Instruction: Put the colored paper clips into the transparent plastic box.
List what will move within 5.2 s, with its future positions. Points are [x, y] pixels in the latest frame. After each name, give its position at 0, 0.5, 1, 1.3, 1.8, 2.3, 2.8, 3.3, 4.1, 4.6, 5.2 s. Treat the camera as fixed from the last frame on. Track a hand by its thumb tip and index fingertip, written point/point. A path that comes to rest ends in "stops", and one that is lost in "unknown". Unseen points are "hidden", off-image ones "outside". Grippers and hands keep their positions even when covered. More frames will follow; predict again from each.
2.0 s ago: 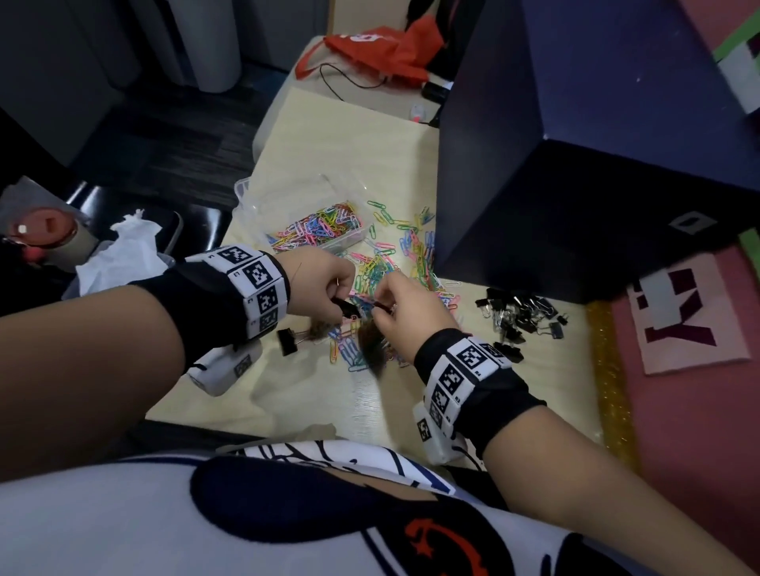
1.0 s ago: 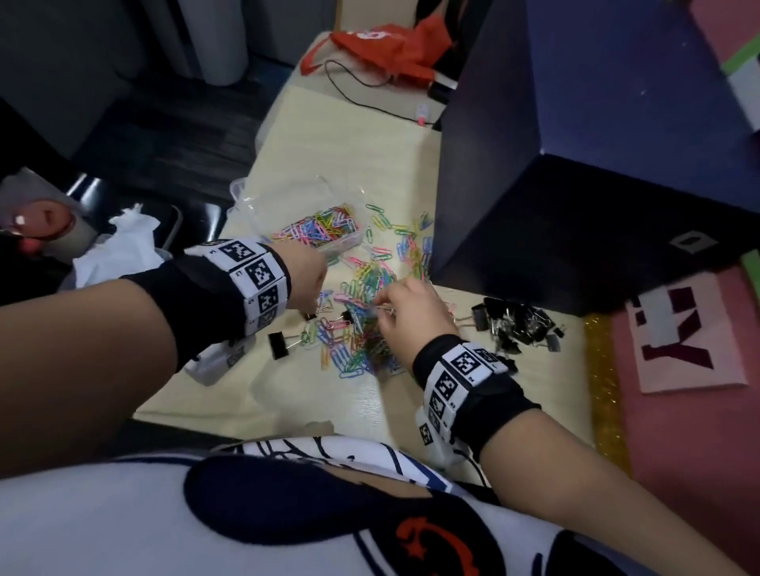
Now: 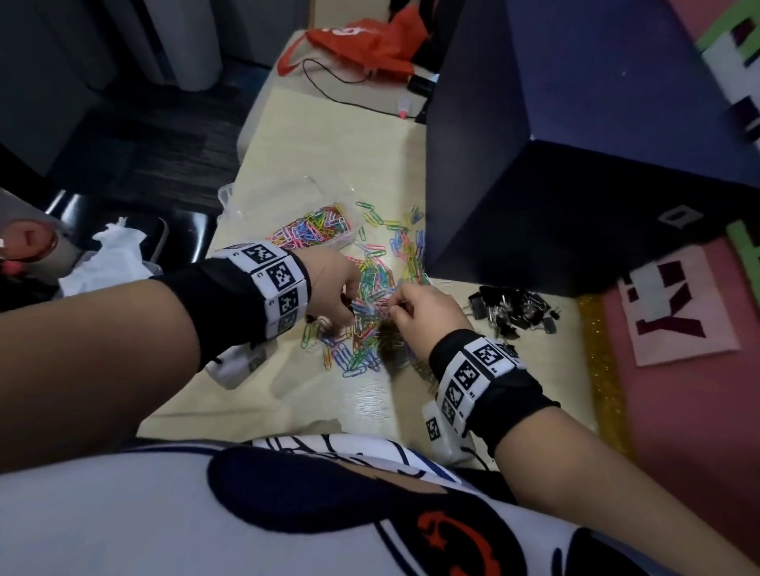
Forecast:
transparent plastic box: [302, 221] [302, 221] [302, 221] [302, 221] [302, 221] [302, 221] [302, 221] [300, 223] [293, 200] stops
black binder clip: [347, 302] [470, 291] [470, 291] [470, 291] [470, 291] hidden hidden hidden hidden hidden hidden
small black binder clip: [336, 314] [321, 312] [307, 311] [306, 313] [319, 300] [408, 294] hidden hidden hidden hidden hidden
left hand: [354, 320]/[350, 297] [448, 289]/[451, 269] [304, 313]/[307, 296] [302, 320]/[310, 305] [322, 309]/[316, 294] [416, 307]/[412, 297] [399, 295]/[415, 282] [289, 258]/[292, 249] [304, 235]/[302, 221] [327, 280]/[314, 260] [341, 282]/[339, 269]
right hand: [395, 305]/[391, 307] [492, 322]/[512, 299] [359, 304]/[349, 295] [349, 304]/[337, 292] [349, 304]/[346, 293] [446, 301]/[453, 302] [456, 315]/[449, 303] [438, 337]/[450, 305] [402, 289]/[395, 269] [378, 218]/[382, 194] [375, 280]/[355, 265]

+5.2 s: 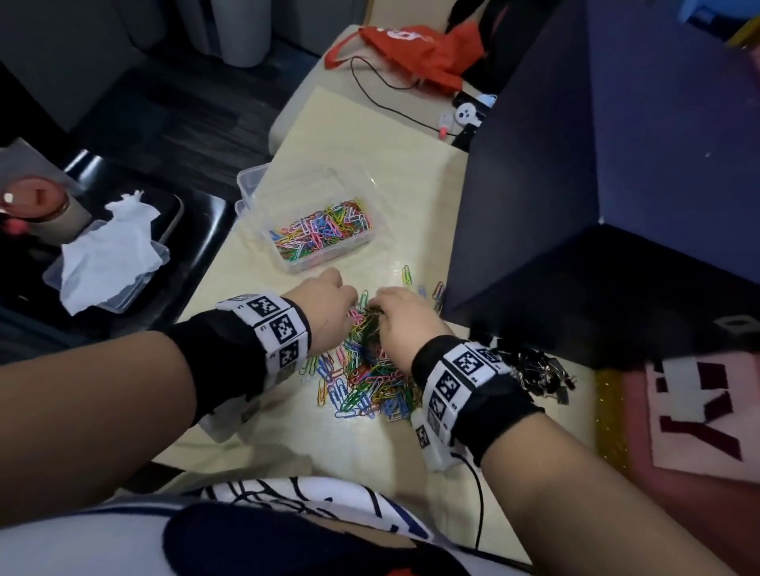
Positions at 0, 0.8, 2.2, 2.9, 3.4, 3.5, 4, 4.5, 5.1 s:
transparent plastic box: [315, 220] [315, 215] [364, 248] stops
left hand: [351, 312]/[351, 295] [337, 281]/[341, 247] [351, 353]/[361, 329] [374, 265]/[384, 236] [347, 287]/[357, 281] [345, 279]/[355, 273] [318, 394]/[356, 321] [347, 337]/[348, 323] [357, 261]/[363, 250]
right hand: [387, 316]/[369, 294] [411, 299]/[407, 286] [404, 379]/[402, 342] [416, 339]/[410, 321] [371, 251]/[394, 239] [371, 249]/[398, 237] [375, 403]/[421, 333] [405, 354]/[400, 326] [404, 297]/[404, 272]

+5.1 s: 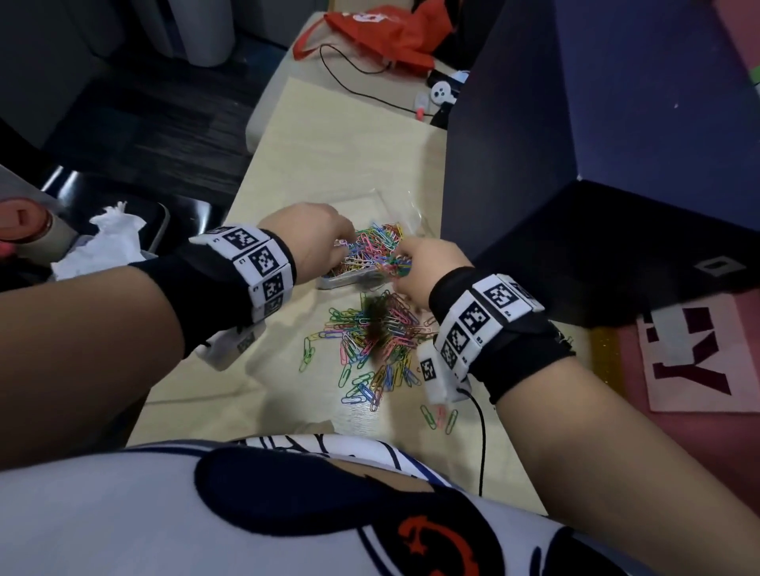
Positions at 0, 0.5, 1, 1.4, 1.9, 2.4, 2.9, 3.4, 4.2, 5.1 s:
pile of colored paper clips: [378, 344] [378, 344] [378, 344] [378, 344] [378, 344] [373, 352] [400, 363] [389, 364] [384, 367] [378, 348]
left hand: [350, 246]/[354, 235] [349, 270]/[364, 252] [350, 275]/[355, 259] [360, 277]/[363, 244] [351, 283]/[351, 254] [359, 324]/[377, 298] [382, 366]/[401, 328] [380, 339]/[389, 291] [352, 375]/[351, 335] [359, 320]/[359, 311]
right hand: [399, 277]/[396, 253] [394, 265]/[374, 244] [396, 280]/[377, 262] [388, 271]/[365, 228] [411, 272]/[387, 251] [413, 339]/[389, 292] [461, 368]/[451, 331] [441, 364]/[422, 309] [416, 384]/[431, 357] [409, 338]/[400, 322]

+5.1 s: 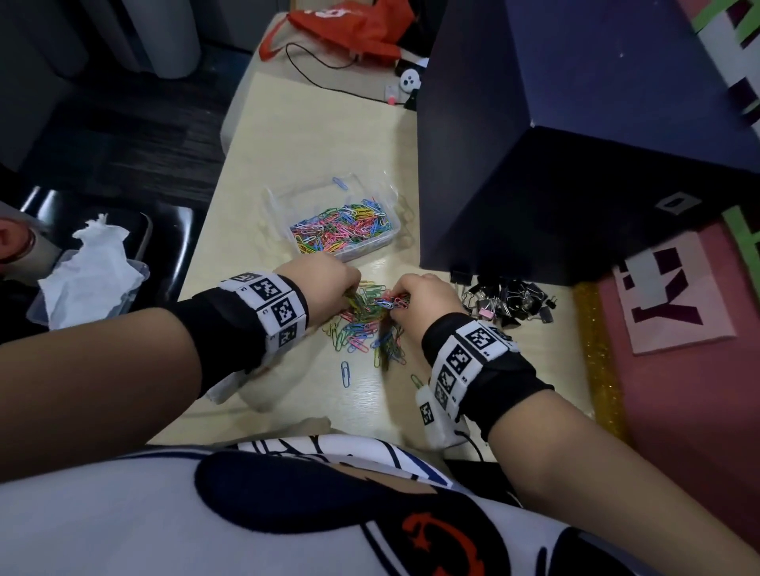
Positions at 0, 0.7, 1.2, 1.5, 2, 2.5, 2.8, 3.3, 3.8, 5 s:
pile of colored paper clips: [368, 321] [364, 312] [364, 312] [362, 313] [379, 323] [374, 323] [374, 323] [381, 328] [381, 331] [371, 322]
left hand: [347, 297]/[347, 289] [323, 232]/[329, 213] [329, 260]/[334, 225] [343, 320]/[347, 280] [343, 309]/[339, 302] [336, 238]/[333, 229] [334, 229]/[332, 205] [339, 340]/[346, 300] [345, 364]/[342, 309] [339, 234]/[340, 231]
right hand: [398, 309]/[388, 295] [362, 221]/[365, 198] [401, 243]/[376, 229] [362, 327]/[369, 274] [391, 315]/[389, 302] [369, 238]/[368, 224] [368, 224]/[368, 197] [411, 329]/[388, 301] [405, 371]/[413, 330] [379, 242]/[372, 226]

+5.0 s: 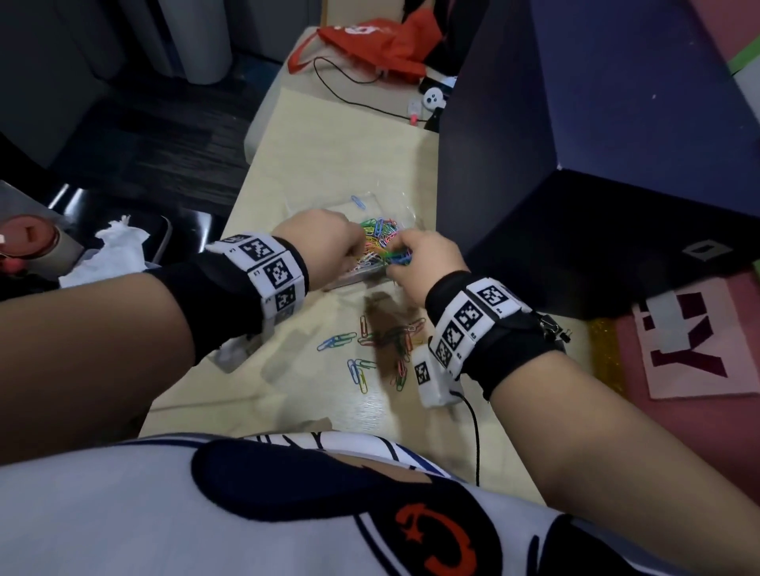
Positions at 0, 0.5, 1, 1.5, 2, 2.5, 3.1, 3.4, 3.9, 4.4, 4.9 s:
pile of colored paper clips: [380, 347] [380, 347] [376, 345] [377, 342] [368, 352] [354, 353] [374, 342] [374, 342] [365, 342] [373, 343] [380, 344]
left hand: [354, 257]/[355, 252] [345, 318]/[366, 292] [335, 332]/[342, 324] [341, 309]/[342, 311] [347, 254]/[348, 253] [332, 354]/[349, 319] [347, 303]/[342, 309] [348, 244]/[344, 245] [339, 369]/[359, 332] [353, 329]/[352, 329] [349, 240]/[344, 243]
right hand: [393, 266]/[388, 250] [427, 314]/[420, 296] [390, 357]/[396, 339] [401, 322]/[397, 315] [404, 272]/[405, 259] [354, 371]/[375, 329] [394, 333]/[393, 324] [380, 245]/[372, 241] [385, 357]/[376, 328] [406, 331]/[398, 325] [404, 241]/[389, 227]

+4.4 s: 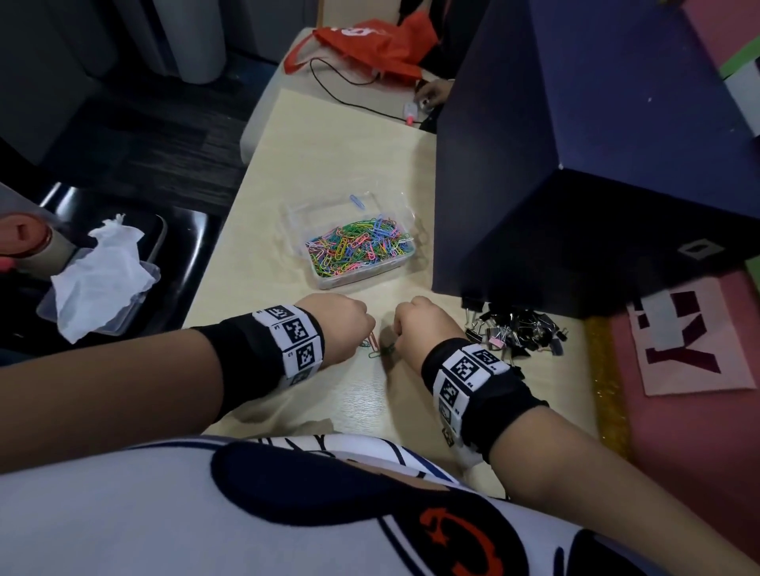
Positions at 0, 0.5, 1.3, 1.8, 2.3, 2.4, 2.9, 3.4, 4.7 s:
transparent plastic box: [355, 239] [355, 239] [355, 239] [355, 239] [356, 237] [356, 236] [358, 238] [365, 251] [388, 306]
left hand: [353, 328]/[351, 328] [350, 238]/[344, 242] [347, 328]/[347, 323] [361, 280]/[353, 275] [363, 268]/[359, 264] [365, 274]/[361, 273] [341, 273]/[344, 275] [361, 287]/[360, 291] [374, 288]/[370, 272]
right hand: [405, 330]/[398, 324] [404, 240]/[390, 226] [396, 334]/[394, 327] [376, 324]/[376, 313] [397, 339]/[400, 322] [404, 329]/[409, 316] [415, 342]/[413, 324] [416, 353]/[415, 334] [470, 358]/[473, 354]

